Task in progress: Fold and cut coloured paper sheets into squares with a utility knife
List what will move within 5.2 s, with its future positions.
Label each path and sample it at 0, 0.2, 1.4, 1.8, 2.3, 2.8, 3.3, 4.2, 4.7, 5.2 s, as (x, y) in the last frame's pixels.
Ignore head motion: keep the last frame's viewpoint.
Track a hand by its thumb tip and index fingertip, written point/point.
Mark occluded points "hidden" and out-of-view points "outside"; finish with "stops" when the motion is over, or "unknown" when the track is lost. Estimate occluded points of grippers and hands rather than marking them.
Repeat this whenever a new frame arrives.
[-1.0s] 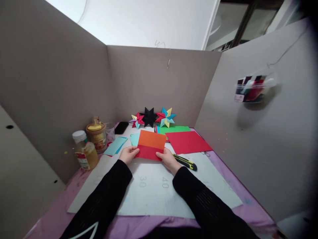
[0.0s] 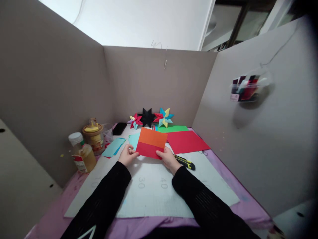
red paper strip: (150, 151) (148, 153) (142, 142) (142, 143) (144, 146) (146, 147) (142, 148) (142, 151) (142, 150) (140, 147)
orange paper sheet: (152, 139) (149, 141) (136, 131) (137, 131) (143, 135) (146, 134) (140, 136) (142, 138) (141, 137) (138, 135)
left hand: (141, 153)/(137, 149) (144, 157)/(142, 152) (141, 148)/(138, 147) (140, 149)/(137, 147) (142, 151)/(139, 149) (136, 147)/(135, 144) (139, 150)/(138, 146) (140, 152)/(139, 149) (140, 151)/(138, 147) (138, 149)/(135, 145)
right hand: (156, 152)/(155, 146) (155, 153)/(154, 146) (155, 139)/(157, 144) (160, 139)/(159, 135) (156, 142)/(158, 145) (156, 143)/(159, 147) (155, 143)/(155, 145) (155, 147)/(154, 142) (157, 145)/(155, 140) (155, 145)/(156, 142)

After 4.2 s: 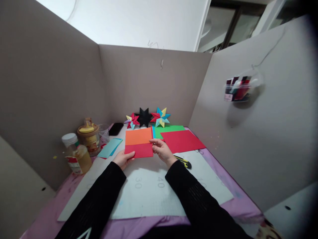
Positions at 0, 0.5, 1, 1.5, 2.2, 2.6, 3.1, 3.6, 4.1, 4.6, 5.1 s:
red paper strip: (139, 151) (139, 150) (137, 148) (138, 149) (141, 149) (141, 149) (141, 151) (146, 168) (142, 173) stops
orange paper sheet: (139, 138) (138, 137) (135, 135) (136, 135) (140, 136) (141, 137) (140, 138) (138, 159) stops
left hand: (136, 152)/(136, 149) (137, 151)/(135, 147) (134, 149)/(132, 145) (135, 149)/(133, 145) (132, 146)/(134, 145) (132, 146)/(134, 145) (132, 146)/(134, 146) (132, 157)/(128, 147) (134, 166)/(137, 164) stops
right hand: (152, 147)/(150, 141) (153, 145)/(152, 140) (151, 145)/(152, 142) (153, 144)/(156, 140) (150, 146)/(153, 146) (150, 147)/(154, 144) (150, 147)/(155, 142) (152, 159)/(151, 151) (139, 166)/(137, 166) (138, 170)/(137, 169) (139, 171)/(137, 168)

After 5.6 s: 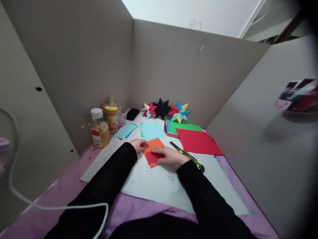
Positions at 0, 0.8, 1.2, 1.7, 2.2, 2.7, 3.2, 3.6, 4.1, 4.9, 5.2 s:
red paper strip: (154, 156) (154, 149) (155, 149) (139, 133) (133, 135) stops
left hand: (145, 151)/(149, 147) (154, 154)/(152, 144) (154, 154)/(151, 145) (139, 137)/(139, 132) (145, 152)/(147, 149) (145, 153)/(147, 149) (146, 154)/(147, 149) (148, 156)/(146, 149) (148, 156)/(146, 149) (145, 151)/(146, 150) (145, 149)/(149, 151)
right hand: (158, 161)/(151, 151) (156, 155)/(152, 146) (155, 155)/(156, 140) (155, 154)/(153, 149) (150, 151)/(152, 153) (150, 152)/(152, 154) (150, 152)/(152, 154) (151, 155)/(147, 154) (158, 172)/(149, 165) (159, 176)/(150, 166) (158, 175)/(150, 166)

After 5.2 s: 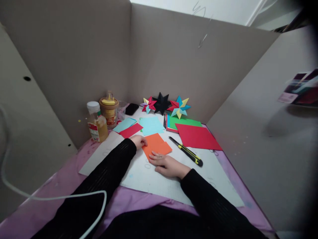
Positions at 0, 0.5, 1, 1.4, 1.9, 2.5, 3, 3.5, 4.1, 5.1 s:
left hand: (144, 144)/(147, 146) (147, 144)/(150, 143) (151, 147)/(147, 148) (149, 149)/(145, 150) (148, 150)/(145, 150) (148, 151)/(145, 145) (148, 149)/(145, 145) (149, 155)/(146, 146) (148, 154)/(145, 145) (153, 159)/(158, 159)
right hand: (156, 169)/(148, 160) (157, 170)/(148, 160) (157, 170)/(148, 160) (157, 170)/(148, 160) (157, 170)/(149, 160) (157, 170)/(148, 160) (157, 170)/(148, 161) (156, 170)/(148, 163) (173, 156)/(171, 151) (160, 165)/(158, 156)

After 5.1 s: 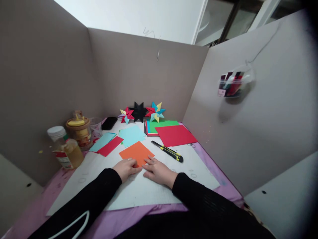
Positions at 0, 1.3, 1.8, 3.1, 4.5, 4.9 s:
black and yellow utility knife: (168, 151) (166, 151) (163, 150) (166, 156) stops
left hand: (136, 171)/(142, 170) (141, 168)/(139, 155) (133, 164)/(139, 157) unknown
right hand: (144, 176)/(142, 167) (165, 151)/(164, 147) (161, 151)/(157, 147) (163, 158)/(159, 156) stops

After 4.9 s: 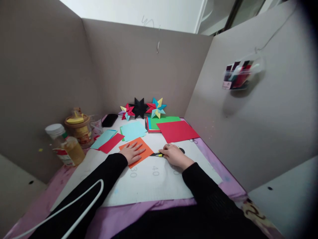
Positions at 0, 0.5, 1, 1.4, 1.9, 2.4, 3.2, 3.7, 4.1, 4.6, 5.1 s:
orange paper sheet: (137, 151) (137, 152) (136, 152) (137, 152) (136, 152) (137, 155) (138, 155) (139, 154) (143, 137) (131, 139) (133, 140)
black and yellow utility knife: (166, 153) (162, 157) (151, 164) (148, 166) (152, 161) (172, 151) stops
left hand: (141, 156)/(145, 149) (141, 155)/(145, 149) (141, 155)/(145, 150) (140, 155)/(145, 150) (137, 151)/(140, 147) (140, 168)/(136, 155) (134, 159)/(132, 149) (138, 167)/(138, 151) (130, 142)/(123, 136) (124, 140)/(123, 141) (126, 142)/(125, 141)
right hand: (165, 155)/(160, 153) (160, 159)/(155, 156) (150, 166)/(145, 162) (147, 169)/(142, 164) (154, 161)/(146, 156) (159, 150)/(156, 142) (151, 154)/(149, 145) (143, 148)/(144, 145) (152, 139)/(153, 137) (157, 137)/(156, 136) (152, 139)/(150, 137)

